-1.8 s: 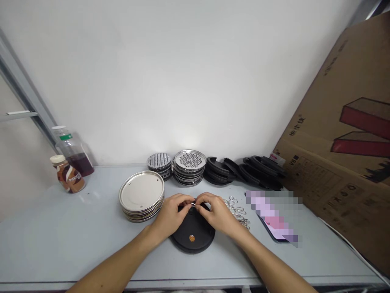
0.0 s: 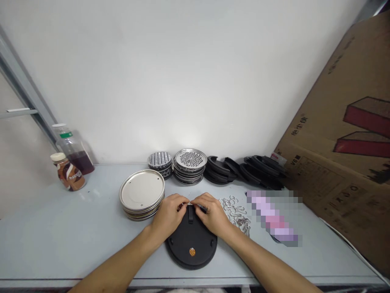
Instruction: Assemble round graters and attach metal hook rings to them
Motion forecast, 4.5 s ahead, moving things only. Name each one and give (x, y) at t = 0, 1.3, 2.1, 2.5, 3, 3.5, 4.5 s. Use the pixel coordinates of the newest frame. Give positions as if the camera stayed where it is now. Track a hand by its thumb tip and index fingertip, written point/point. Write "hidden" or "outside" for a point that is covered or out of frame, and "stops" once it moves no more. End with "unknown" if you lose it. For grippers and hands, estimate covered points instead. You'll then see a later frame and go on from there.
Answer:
assembled round grater with black base and orange sticker: (192, 238) (192, 238) (191, 237) (191, 237) (194, 238) (195, 238) (150, 175)
small metal hook ring: (191, 203) (190, 204) (193, 203) (194, 202) (199, 203) (203, 201) hidden
left hand: (185, 204)/(191, 204) (184, 206)/(190, 209) (185, 205)/(193, 204) (187, 205)/(195, 204) (204, 248)/(206, 213) (195, 267)/(210, 232) (132, 173)/(136, 168)
right hand: (197, 206)/(188, 206) (198, 207)/(190, 210) (202, 208)/(192, 205) (202, 204)/(193, 201) (202, 199)/(197, 200) (204, 195)/(202, 197) (197, 200)/(195, 200)

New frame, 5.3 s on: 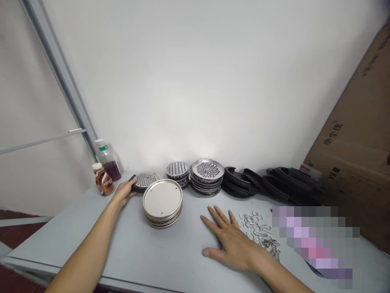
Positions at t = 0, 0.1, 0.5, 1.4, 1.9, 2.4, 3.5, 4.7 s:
plain round metal plate: (163, 199) (163, 199) (163, 199) (166, 195) (215, 250) (211, 236) stops
right hand: (207, 256)/(203, 216) (209, 258)/(203, 216) (212, 262)/(205, 217) (211, 259)/(206, 218) (226, 210)/(217, 201) (224, 220)/(213, 213) (224, 219)/(216, 219) (225, 217)/(218, 219)

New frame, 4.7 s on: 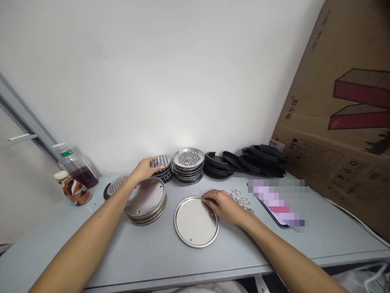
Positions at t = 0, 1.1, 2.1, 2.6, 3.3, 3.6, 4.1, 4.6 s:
toothed perforated metal insert disc: (159, 164) (201, 216) (199, 220) stops
left hand: (164, 167)/(157, 161) (205, 239)/(200, 208) (194, 241)/(197, 200) (193, 242)/(196, 200) (188, 237)/(195, 201) (188, 236)/(194, 200) (192, 240)/(198, 209) (194, 237)/(198, 209)
right hand: (207, 201)/(201, 204) (209, 224)/(199, 194) (207, 232)/(195, 199) (206, 234)/(194, 201) (211, 195)/(206, 185) (212, 197)/(205, 193) (210, 199)/(204, 196) (211, 200)/(204, 197)

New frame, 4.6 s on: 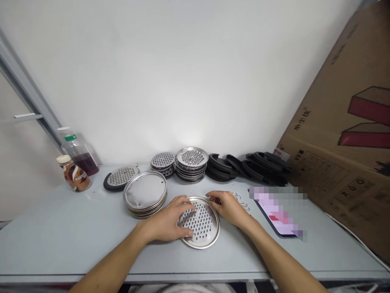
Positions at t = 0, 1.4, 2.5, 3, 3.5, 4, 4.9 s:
rimmed perforated metal grater lid: (191, 157) (192, 156) (195, 180) (199, 218) (197, 218) (197, 219) (197, 221)
left hand: (192, 236)/(199, 209) (189, 167)/(192, 168) (172, 182)/(171, 183) (178, 212)/(176, 203) (178, 212)/(180, 202) (187, 234)/(184, 208) (192, 251)/(198, 220)
right hand: (211, 201)/(204, 197) (204, 231)/(199, 201) (207, 236)/(204, 193) (211, 254)/(224, 198) unknown

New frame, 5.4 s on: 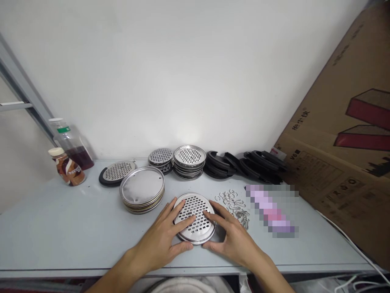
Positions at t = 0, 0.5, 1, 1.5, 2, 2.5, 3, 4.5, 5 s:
plain round metal plate: (194, 222) (194, 223) (193, 221) (192, 221) (192, 219) (193, 220) (193, 220) (191, 214) (190, 214)
rimmed perforated metal grater lid: (194, 216) (193, 217) (193, 216) (192, 216) (192, 215) (193, 215) (193, 216) (190, 210) (189, 210)
black plastic grater base with white dot: hidden hidden (266, 158) (266, 158) (266, 158) (262, 158) (262, 163) (206, 216) (210, 216)
right hand: (207, 244)/(204, 212) (205, 246)/(203, 213) (205, 242)/(203, 210) (206, 245)/(204, 209) (237, 183)/(236, 171) (268, 153)/(268, 151) (277, 166)/(274, 155) (225, 205)/(206, 191) (218, 242)/(210, 197)

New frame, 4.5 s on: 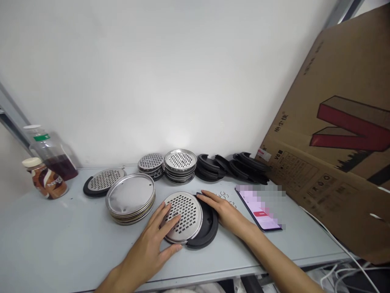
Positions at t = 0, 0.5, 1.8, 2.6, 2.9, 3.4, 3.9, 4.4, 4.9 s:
plain round metal plate: (182, 221) (181, 221) (185, 223) (187, 225) (186, 225) (187, 209) hidden hidden hidden
rimmed perforated metal grater lid: (182, 216) (180, 216) (185, 218) (187, 220) (186, 219) (188, 203) hidden hidden hidden
black plastic grater base with white dot: (198, 221) (201, 221) (198, 222) (196, 222) (193, 221) (194, 209) (190, 219) (186, 227) (185, 230)
left hand: (174, 240)/(180, 216) (174, 239)/(177, 213) (174, 244)/(184, 222) (177, 249)/(189, 226) (175, 243)/(178, 210) (174, 238)/(167, 201) (177, 249)/(176, 206) (164, 253)/(181, 213) (176, 260)/(183, 219)
right hand: (216, 208)/(197, 195) (209, 248)/(201, 201) (206, 251)/(198, 208) (204, 251)/(198, 209) (199, 251)/(193, 211) (200, 215)/(195, 199) (201, 200)/(202, 205) (200, 211)/(216, 226) (201, 209)/(216, 223)

